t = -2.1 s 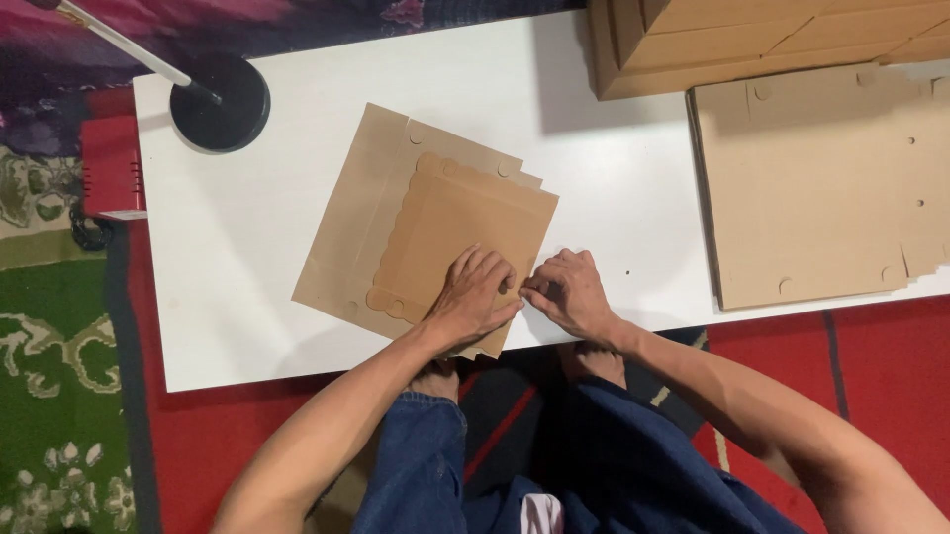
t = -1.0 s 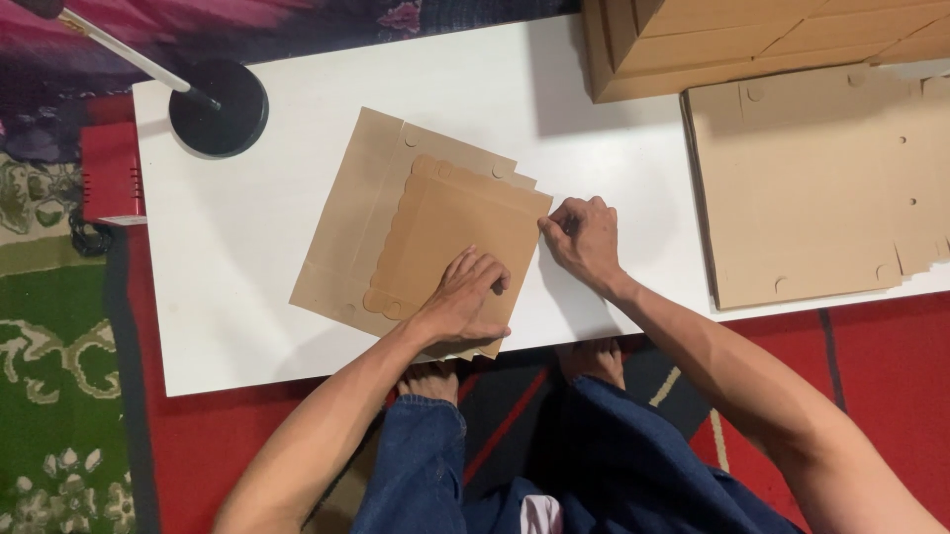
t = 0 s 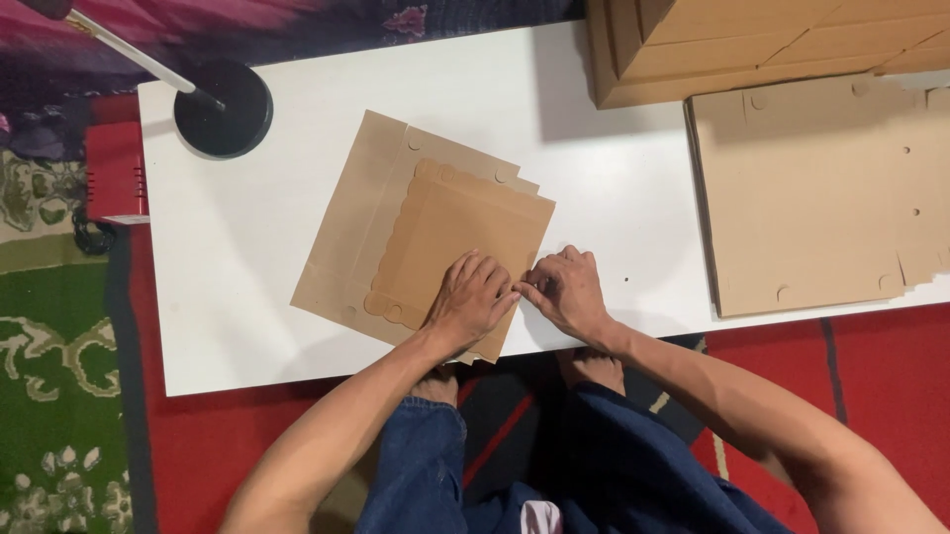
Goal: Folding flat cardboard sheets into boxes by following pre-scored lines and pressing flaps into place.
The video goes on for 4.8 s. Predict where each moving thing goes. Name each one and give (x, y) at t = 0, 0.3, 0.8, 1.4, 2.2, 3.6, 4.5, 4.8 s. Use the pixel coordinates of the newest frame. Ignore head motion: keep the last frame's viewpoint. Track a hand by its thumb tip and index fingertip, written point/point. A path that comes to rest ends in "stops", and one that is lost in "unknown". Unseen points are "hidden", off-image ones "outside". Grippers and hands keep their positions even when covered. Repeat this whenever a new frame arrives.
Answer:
flat die-cut cardboard box blank: (427, 236) (425, 237) (425, 237) (426, 240) (429, 249) stops
left hand: (520, 296)/(498, 292) (501, 293)/(477, 288) (428, 261)/(402, 258) (429, 263)/(401, 237) (426, 256)/(396, 241) (414, 238)/(434, 242) (483, 261)/(473, 217) (508, 260)/(488, 218)
right hand: (514, 284)/(531, 289) (512, 287)/(530, 290) (507, 291)/(522, 271) (521, 255)/(550, 238) (515, 280)/(540, 244) (523, 274)/(538, 239) (506, 293)/(521, 259) (484, 333)/(509, 260)

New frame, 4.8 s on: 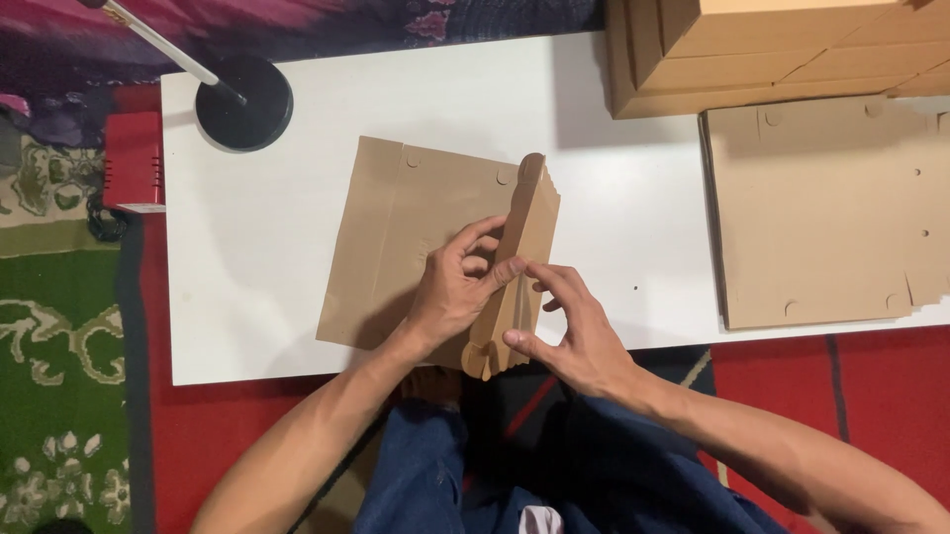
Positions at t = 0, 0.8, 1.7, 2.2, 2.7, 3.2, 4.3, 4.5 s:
flat die-cut cardboard box blank: (453, 252) (487, 251) (541, 261) (522, 265) (505, 266) (500, 265) (472, 260) (455, 263)
left hand: (527, 263)/(507, 220) (593, 269)/(565, 216) (669, 305)/(646, 245) (661, 328)/(658, 284) (628, 349)/(637, 317) (594, 342)/(618, 314) (458, 310)/(460, 276) (450, 325)/(448, 286)
right hand: (501, 336)/(526, 263) (566, 345)/(587, 259) (634, 342)/(652, 271) (646, 327)/(672, 277) (659, 325)/(664, 280) (660, 307)/(673, 275) (595, 284)/(613, 252) (567, 282)/(594, 243)

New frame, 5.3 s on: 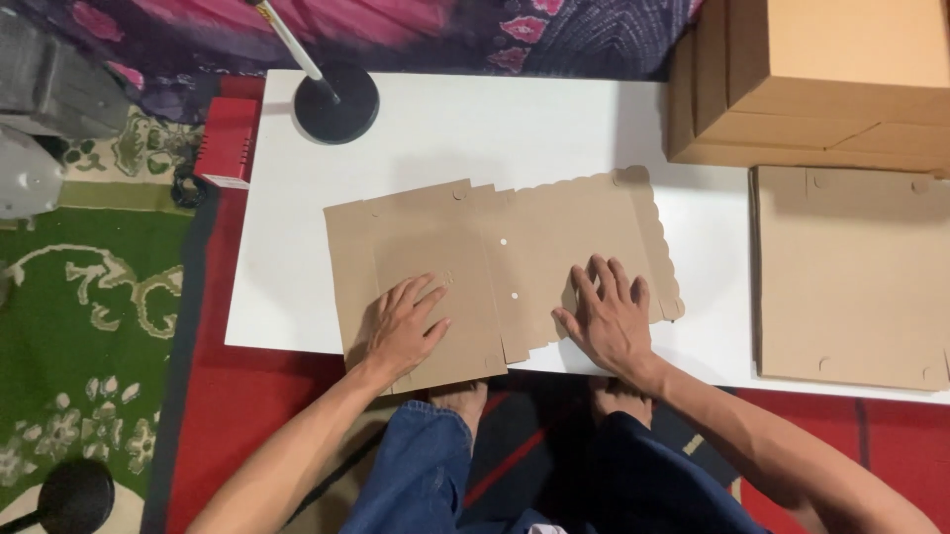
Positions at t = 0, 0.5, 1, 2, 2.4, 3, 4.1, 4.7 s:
flat die-cut cardboard box blank: (497, 273) (497, 273) (496, 274) (516, 273) (523, 279) (540, 272) (594, 260) (601, 269)
left hand: (449, 318)/(445, 289) (387, 317)/(351, 305) (386, 328)/(340, 310) (388, 298)/(366, 283) (415, 288)/(410, 282) (481, 279)/(470, 298) (614, 292)/(588, 288) (644, 297)/(612, 285)
right hand: (557, 306)/(575, 269) (509, 321)/(515, 279) (501, 327)/(508, 283) (517, 327)/(523, 282) (523, 335)/(527, 287) (543, 333)/(547, 286) (584, 364)/(599, 295) (631, 352)/(638, 302)

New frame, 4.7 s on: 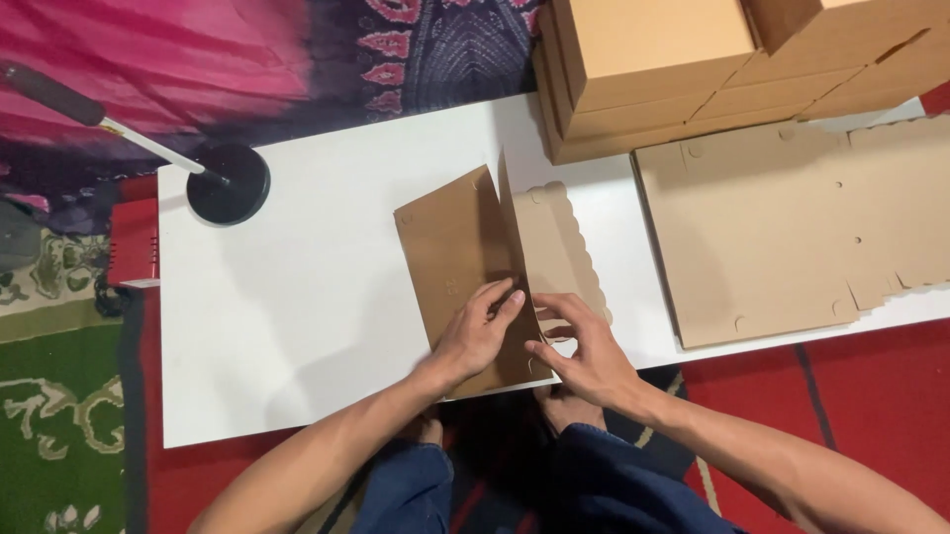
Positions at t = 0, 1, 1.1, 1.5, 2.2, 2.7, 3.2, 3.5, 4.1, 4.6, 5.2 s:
flat die-cut cardboard box blank: (487, 274) (489, 276) (489, 276) (488, 281) (459, 269) (452, 266) (454, 267) (457, 261) stops
left hand: (524, 291)/(511, 285) (509, 324)/(519, 296) (496, 320)/(508, 296) (463, 325)/(464, 289) (466, 334)/(448, 296) (462, 345)/(452, 307) (468, 342)/(457, 304) (454, 339)/(445, 299) (469, 339)/(443, 299) (474, 338)/(433, 285) (461, 342)/(428, 288)
right hand: (527, 345)/(530, 296) (569, 318)/(578, 291) (570, 318)/(576, 293) (562, 319)/(566, 301) (493, 366)/(499, 322) (510, 335)/(509, 292) (487, 342)/(498, 300) (496, 332)/(504, 291) (476, 337)/(505, 295) (475, 336)/(496, 288) (488, 335)/(497, 288)

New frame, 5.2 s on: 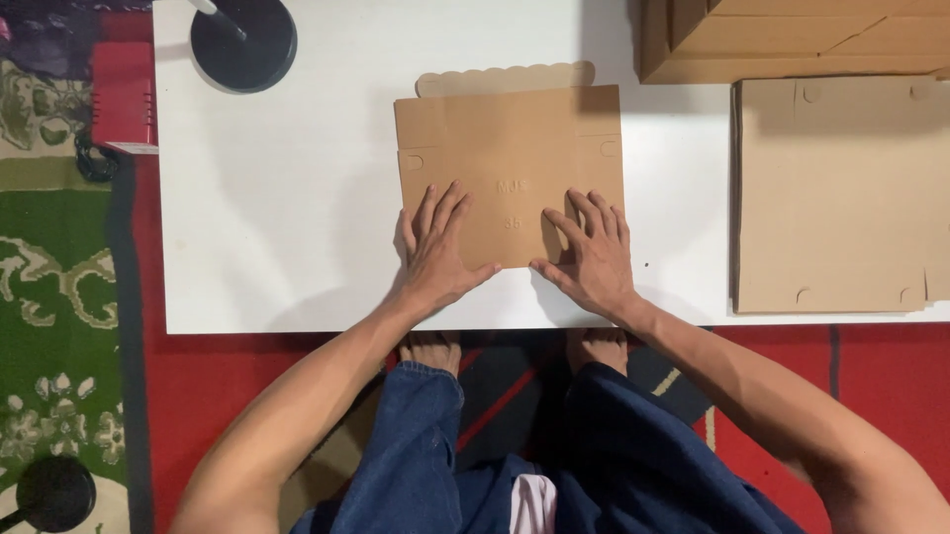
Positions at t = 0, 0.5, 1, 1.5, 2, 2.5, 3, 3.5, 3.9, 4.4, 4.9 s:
left hand: (499, 267)/(468, 201) (470, 264)/(448, 200) (458, 258)/(446, 192) (466, 262)/(447, 193) (504, 266)/(457, 200) (519, 265)/(463, 202) (509, 268)/(462, 216) (471, 262)/(449, 212) (452, 262)/(438, 212) (450, 262)/(435, 209) (460, 262)/(436, 208)
right hand: (531, 265)/(547, 214) (564, 257)/(566, 215) (576, 251)/(572, 215) (559, 256)/(573, 221) (537, 262)/(568, 216) (519, 262)/(561, 213) (531, 265)/(562, 214) (557, 263)/(571, 205) (576, 261)/(572, 200) stops

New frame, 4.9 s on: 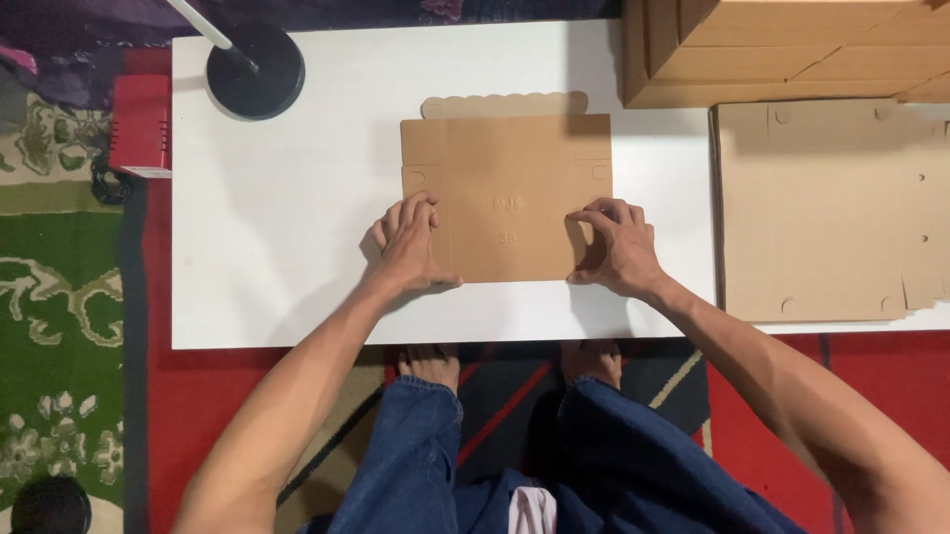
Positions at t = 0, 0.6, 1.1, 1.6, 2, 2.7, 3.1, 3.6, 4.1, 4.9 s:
left hand: (459, 280)/(436, 228) (491, 280)/(454, 233) (507, 285)/(462, 230) (505, 283)/(465, 228) (507, 280)/(467, 227) (493, 285)/(460, 228) (472, 285)/(451, 234) (452, 285)/(441, 236) (447, 286)/(433, 236) (492, 284)/(453, 238)
right hand: (573, 279)/(571, 220) (542, 282)/(566, 219) (519, 284)/(559, 220) (509, 284)/(556, 219) (509, 284)/(556, 219) (523, 283)/(557, 217) (549, 283)/(562, 218) (573, 282)/(567, 224) (569, 282)/(566, 224) (538, 285)/(562, 228)

